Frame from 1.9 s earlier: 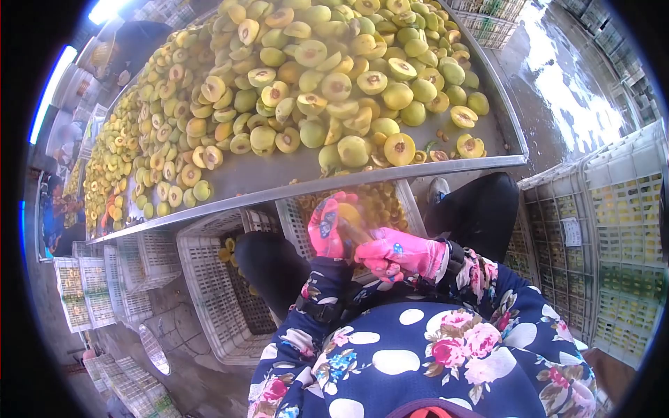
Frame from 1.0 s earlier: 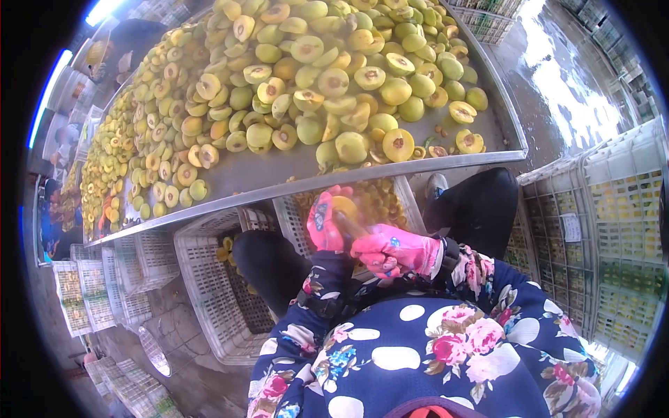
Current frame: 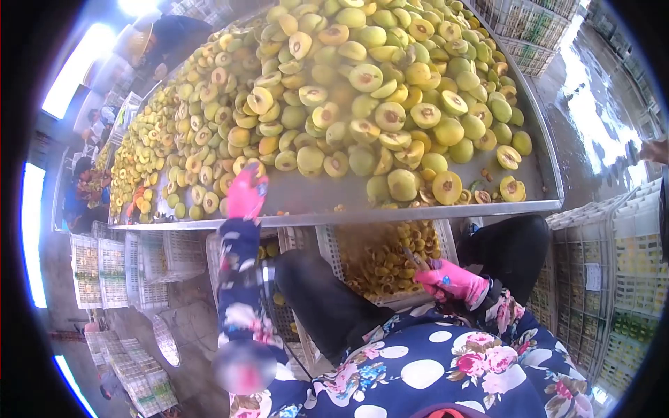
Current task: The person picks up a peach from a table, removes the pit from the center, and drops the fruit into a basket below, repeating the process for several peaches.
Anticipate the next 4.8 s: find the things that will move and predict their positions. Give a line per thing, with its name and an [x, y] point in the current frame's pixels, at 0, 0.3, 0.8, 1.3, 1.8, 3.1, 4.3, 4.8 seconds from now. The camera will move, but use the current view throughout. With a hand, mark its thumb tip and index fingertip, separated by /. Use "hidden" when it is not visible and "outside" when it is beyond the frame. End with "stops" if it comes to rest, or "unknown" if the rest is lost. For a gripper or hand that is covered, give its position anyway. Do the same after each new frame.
pitting knife: [417, 262] [420, 258] [426, 239] [428, 237] [418, 238] [403, 267] [393, 259] hidden
yellow-green peach half: [310, 160] [310, 160] [332, 209] [402, 246] [403, 247] [388, 253] [380, 250] [382, 251]
yellow-green peach half: [285, 160] [290, 162] [304, 181] stops
left hand: [265, 177]/[255, 164] [290, 166]/[282, 161] [321, 210]/[322, 190] [400, 242]/[402, 222] [404, 239]/[404, 229] [369, 239]/[385, 231] [368, 232]/[370, 231] [376, 235]/[381, 234]
right hand: [419, 278]/[431, 287] [420, 272]/[429, 280] [419, 260]/[415, 253] [423, 256]/[420, 227] [420, 259]/[414, 238] [404, 285]/[411, 277] [404, 274]/[402, 273] [398, 280]/[403, 285]

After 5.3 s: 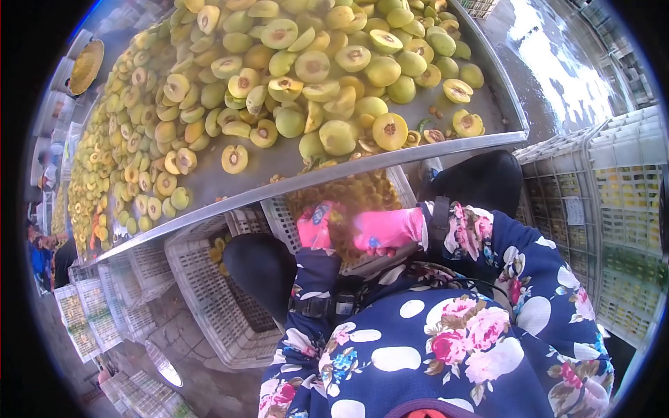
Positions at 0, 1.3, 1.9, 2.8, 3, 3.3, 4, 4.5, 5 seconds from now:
pitting knife: hidden [338, 228] [334, 228] [365, 217] [364, 176] [334, 165] [331, 229] [342, 220] [341, 217]
yellow-green peach half: [234, 159] [234, 159] [234, 159] [243, 152] [249, 172] [294, 195] [306, 223] [316, 218] [322, 210]
left hand: [325, 201]/[330, 201] [317, 200]/[318, 199] [305, 200]/[319, 191] [245, 146]/[234, 145] [257, 165]/[246, 157] [314, 195]/[304, 173] [299, 200]/[306, 191] [288, 196]/[307, 183] [296, 197]/[310, 185]
right hand: [355, 247]/[368, 251] [340, 249]/[355, 257] [338, 254]/[347, 260] [369, 235]/[371, 235] [358, 204]/[351, 192] [322, 188]/[321, 170] [332, 261]/[337, 257] [347, 245]/[354, 223] [348, 239]/[338, 221]

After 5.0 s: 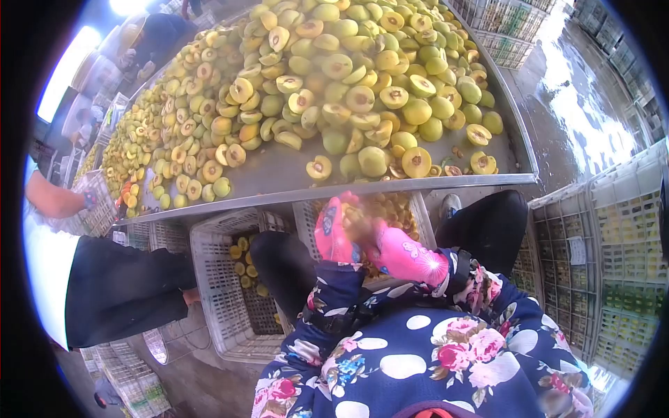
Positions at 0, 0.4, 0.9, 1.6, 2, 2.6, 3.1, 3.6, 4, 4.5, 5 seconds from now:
pitting knife: [366, 230] [363, 234] [365, 243] [363, 250] [368, 247] [390, 248] [403, 249] [425, 228] [442, 213] [438, 224] [426, 219]
yellow-green peach half: [352, 217] [355, 224] [349, 233] [357, 238] [365, 229] hidden hidden hidden hidden hidden hidden
yellow-green peach half: [372, 161] [372, 161] [372, 161] [372, 161] [372, 161] [372, 161] [372, 161] [372, 160] [362, 165] [367, 200] [374, 216]
left hand: [332, 203]/[345, 197] [344, 206]/[353, 203] [347, 211]/[347, 209] [356, 223]/[361, 221] [344, 212]/[354, 211] [224, 218]/[217, 210] [334, 162]/[323, 153] [380, 164]/[357, 154] [363, 158]/[359, 148] [348, 188]/[370, 170] [356, 202]/[375, 186]
right hand: [369, 250]/[363, 233] [373, 255]/[374, 242] [366, 265]/[365, 261] [366, 266]/[371, 269] [372, 269]/[389, 274] [398, 277]/[402, 272] [403, 262]/[406, 258] [420, 243]/[418, 240] [436, 240]/[432, 237] [436, 240]/[428, 234] [422, 240]/[417, 219]

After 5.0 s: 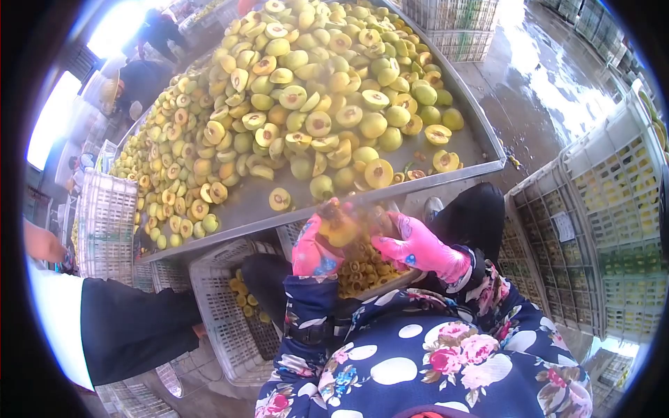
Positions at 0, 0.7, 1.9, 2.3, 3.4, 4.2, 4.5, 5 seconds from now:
pitting knife: [380, 222] [377, 237] [357, 257] [351, 256] [350, 248] [384, 264] [386, 259] [386, 267]
yellow-green peach half: [338, 228] [335, 243] [344, 240] [351, 240] [326, 261] [261, 350] hidden hidden
left hand: [314, 216]/[332, 200] [316, 228]/[336, 225] [325, 229]/[339, 225] [325, 224]/[344, 220] [312, 247]/[323, 241] [257, 347]/[250, 344] [242, 340]/[247, 341] [299, 349]/[288, 339]
right hand: [376, 241]/[376, 223] [380, 253]/[378, 235] [360, 274]/[366, 266] [359, 273]/[369, 283] [365, 255]/[364, 243] [389, 273]/[389, 263] [393, 269]/[388, 262] [388, 276]/[393, 270]

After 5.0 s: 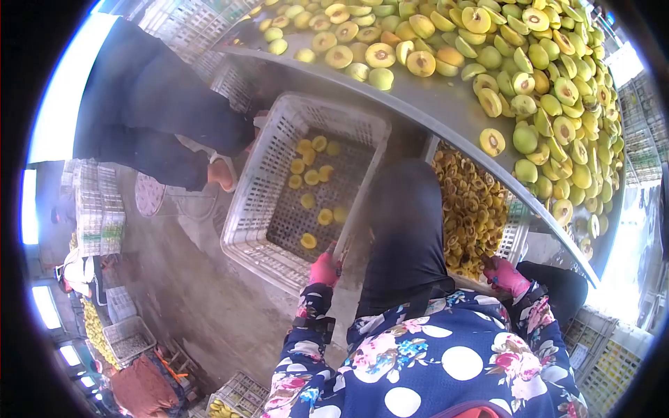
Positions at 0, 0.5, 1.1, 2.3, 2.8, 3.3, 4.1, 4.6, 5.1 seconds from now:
pitting knife: [487, 262] [488, 262] [505, 272] [547, 222] [547, 249] [535, 249] [520, 251] [540, 259] [504, 257]
yellow-green peach half: [491, 141] [491, 141] [491, 141] [539, 225] [528, 226] [535, 232] [517, 234] [519, 224] hidden
white plastic basket: [307, 194] [311, 203] [336, 204] stops
left hand: [338, 263]/[333, 245] [342, 279]/[337, 262] [447, 123]/[451, 110] [541, 219]/[543, 212] [533, 200]/[537, 205] [541, 211]/[540, 212] [523, 218]/[523, 222] [526, 209]/[527, 208] [496, 108]/[511, 93]
right hand: [485, 270]/[488, 269] [486, 271]/[486, 263] [500, 281]/[503, 276] [540, 230]/[545, 218] [542, 264]/[542, 255] [530, 266]/[535, 258] [517, 270]/[515, 268] [537, 282]/[537, 292] [505, 271]/[504, 268]

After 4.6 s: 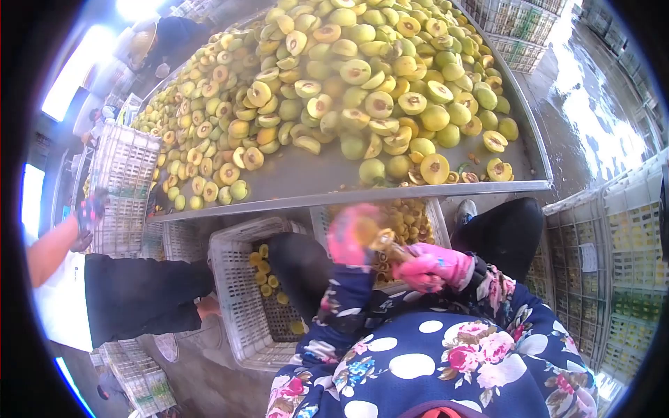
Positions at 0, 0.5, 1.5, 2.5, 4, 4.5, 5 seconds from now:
pitting knife: [392, 249] [409, 250] [404, 223] [393, 239] [392, 236] [403, 255] hidden
yellow-green peach half: [306, 144] [306, 144] [375, 217] [382, 227] [371, 219] hidden hidden
left hand: [358, 215]/[365, 211] [297, 155]/[298, 132] [356, 194]/[378, 187] [376, 212]/[383, 212] [347, 202]/[360, 194] [230, 207]/[227, 210] [253, 156]/[253, 153]
right hand: [404, 270]/[418, 276] [415, 263]/[420, 257] [402, 243]/[411, 231] [401, 259]/[405, 250] [395, 253]/[393, 264] [403, 269]/[408, 270] [405, 267]/[413, 269]

